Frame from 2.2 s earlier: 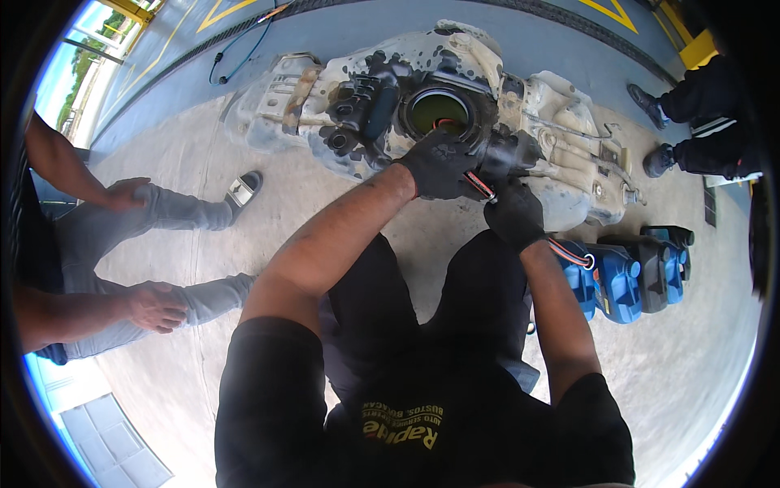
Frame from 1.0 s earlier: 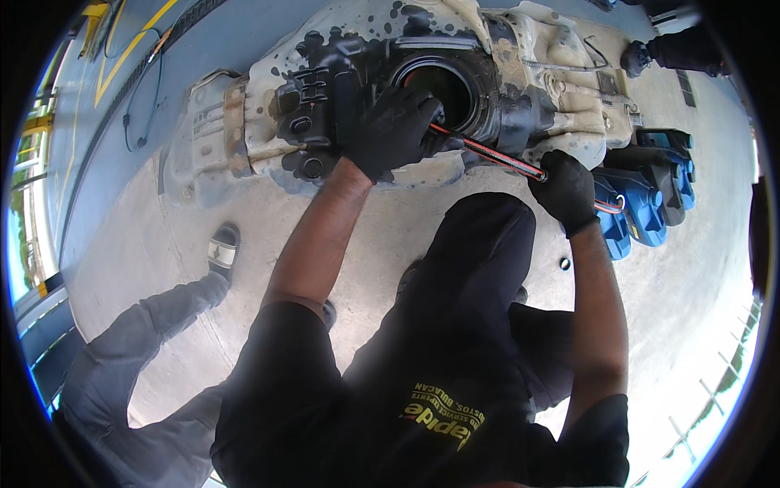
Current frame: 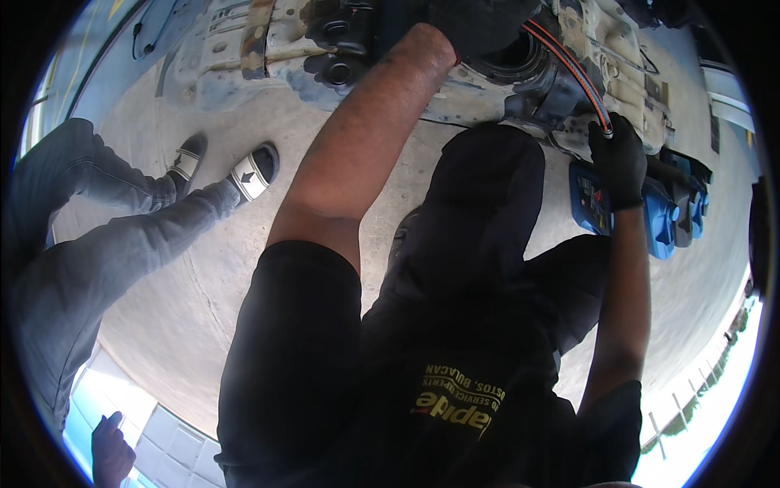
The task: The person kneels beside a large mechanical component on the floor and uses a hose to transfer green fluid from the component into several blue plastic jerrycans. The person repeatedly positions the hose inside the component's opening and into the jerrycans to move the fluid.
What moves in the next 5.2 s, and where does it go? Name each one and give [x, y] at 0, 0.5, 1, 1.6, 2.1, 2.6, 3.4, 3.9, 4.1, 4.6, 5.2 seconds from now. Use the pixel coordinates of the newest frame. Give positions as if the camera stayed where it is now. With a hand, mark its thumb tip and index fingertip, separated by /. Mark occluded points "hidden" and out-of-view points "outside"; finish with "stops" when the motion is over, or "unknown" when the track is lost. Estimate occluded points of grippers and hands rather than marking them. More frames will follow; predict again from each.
black and orange siphon hose with squeeze bulb: [608, 133] [632, 150] [611, 149] [603, 162] [586, 146] [584, 141] [577, 141] [578, 138] [591, 147] [586, 153] [600, 151]
left hand: [507, 17]/[517, 2] [527, 32]/[546, 14] [473, 39]/[488, 25] [488, 67]/[499, 48] [589, 153]/[609, 131] [574, 143]/[587, 121] [573, 141]/[585, 120] [574, 141]/[587, 122] [592, 158]/[604, 133] [597, 170]/[593, 151] [607, 164]/[603, 143]
right hand: [591, 121]/[601, 123] [611, 139]/[620, 140] [596, 142]/[605, 143] [584, 154]/[594, 155] [575, 141]/[581, 133] [577, 136]/[591, 123] [574, 142]/[583, 133] [571, 139]/[578, 132] [579, 154]/[595, 145] [625, 194]/[632, 190] [631, 196]/[639, 186]

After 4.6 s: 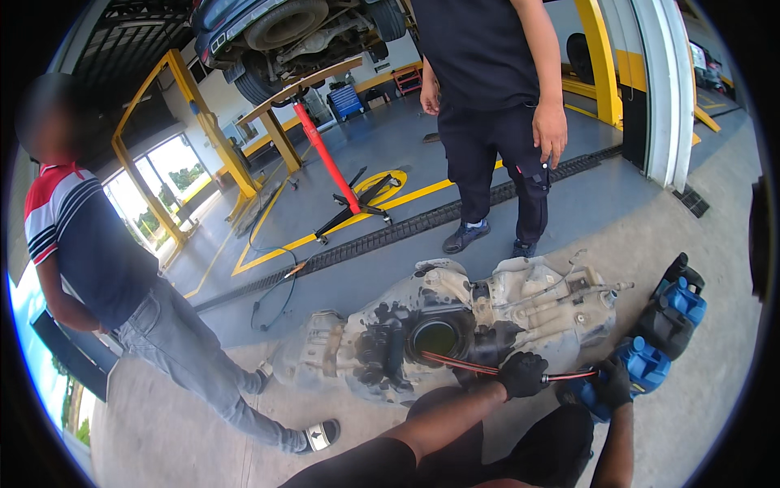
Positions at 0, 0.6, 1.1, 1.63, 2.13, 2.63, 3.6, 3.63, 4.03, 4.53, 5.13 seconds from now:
black and orange siphon hose with squeeze bulb: [536, 377] [532, 369] [540, 357] [539, 344] [536, 345] [531, 345] [530, 347] [530, 347] [533, 349] [529, 352] [528, 355]
left hand: [545, 382]/[539, 372] [537, 373]/[528, 363] [539, 363]/[533, 350] [534, 351]/[528, 341] [532, 353]/[527, 340] stops
right hand: [593, 377]/[598, 370] [589, 376]/[590, 363] [592, 369]/[596, 359] [604, 359]/[606, 348] [613, 355]/[614, 343] [616, 353]/[617, 341] [621, 357]/[625, 350] stops

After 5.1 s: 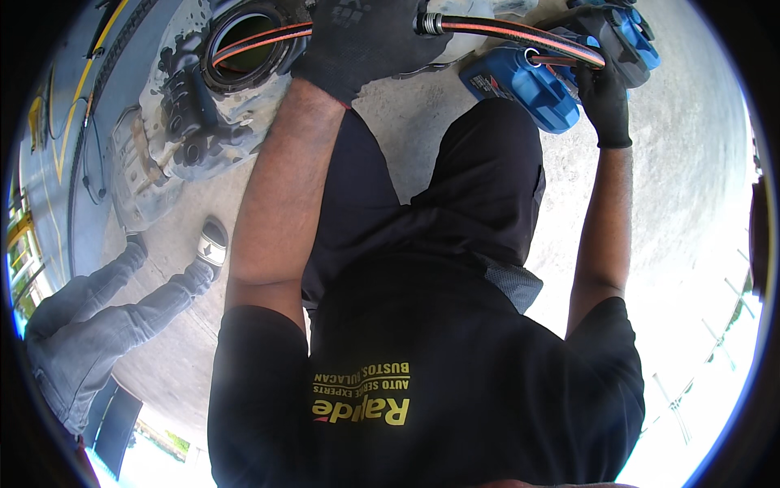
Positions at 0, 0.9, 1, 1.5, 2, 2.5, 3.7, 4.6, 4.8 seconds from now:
black and orange siphon hose with squeeze bulb: [422, 23] [413, 27] [407, 29] [381, 43] [381, 35] [380, 32] [381, 45] [384, 49] [385, 50]
left hand: [438, 26]/outside [435, 32]/[414, 6] [427, 37]/[415, 0] [404, 54]/[390, 15] [405, 47]/[396, 9] [375, 58]/[377, 2] [384, 62]/[378, 13] [391, 60]/[389, 28] [389, 76]/[401, 12]
right hand: [579, 58]/[580, 45] [573, 60]/[577, 48] [570, 62]/[575, 51] [562, 68]/[565, 53] [564, 66]/[568, 49] [562, 64]/[568, 49] [567, 69]/[569, 53] stops

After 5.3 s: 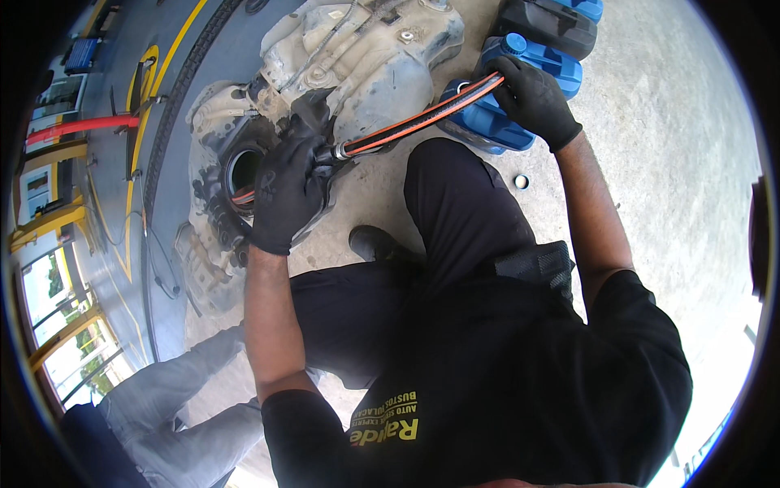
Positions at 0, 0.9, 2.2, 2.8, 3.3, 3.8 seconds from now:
black and orange siphon hose with squeeze bulb: [329, 154] [329, 157] [334, 155] [339, 164] stops
left hand: [313, 170]/[318, 137] [322, 176]/[319, 133] [330, 172]/[324, 136] [353, 165]/[327, 143] [354, 174]/[330, 154] [353, 174]/[331, 154]

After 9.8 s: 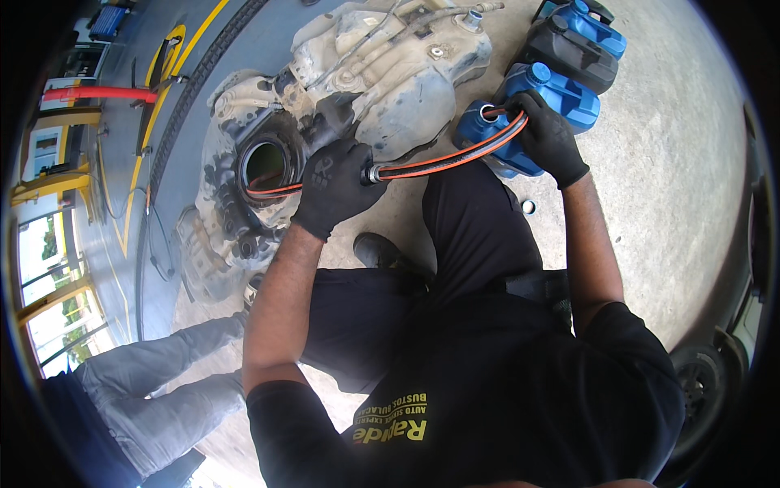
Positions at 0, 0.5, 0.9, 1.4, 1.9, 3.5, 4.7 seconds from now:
left hand: [382, 176]/[364, 166] [383, 173]/[363, 161] [374, 181]/[361, 176] [380, 177]/[363, 172] [389, 173]/[368, 154] [368, 182]/[364, 166] [365, 166]/[358, 154]
right hand: [515, 121]/[512, 107] [516, 120]/[513, 107] [514, 122]/[510, 110] [516, 125]/[510, 108] [520, 160]/[524, 145] [376, 172]/[382, 160] [386, 175]/[386, 149]

